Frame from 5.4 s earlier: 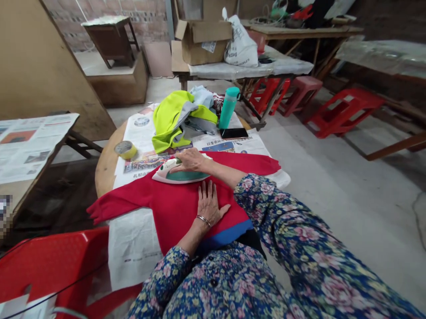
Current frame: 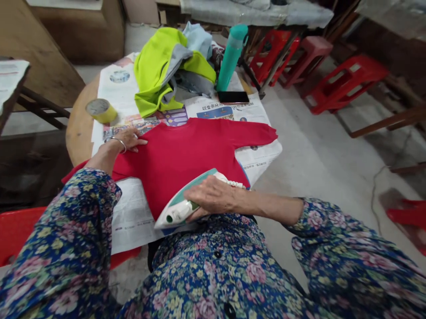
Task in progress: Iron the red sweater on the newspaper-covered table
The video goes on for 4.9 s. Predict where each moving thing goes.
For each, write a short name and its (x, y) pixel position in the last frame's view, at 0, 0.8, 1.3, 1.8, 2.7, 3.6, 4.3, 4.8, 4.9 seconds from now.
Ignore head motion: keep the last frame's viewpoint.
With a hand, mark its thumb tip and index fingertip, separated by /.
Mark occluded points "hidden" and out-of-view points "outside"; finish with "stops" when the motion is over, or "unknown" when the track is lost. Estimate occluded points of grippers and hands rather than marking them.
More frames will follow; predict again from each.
white and teal iron: (192, 202) (242, 173) (246, 175) (265, 170) (272, 142) (233, 133) (218, 129) (226, 137) (232, 144)
right hand: (182, 217)/(189, 201) (242, 167)/(248, 165) (242, 173)/(248, 167) (263, 160)/(266, 144) (274, 127)/(272, 129) (227, 119)/(225, 113) (211, 117)/(210, 109) (219, 126)/(214, 118) (224, 134)/(217, 124)

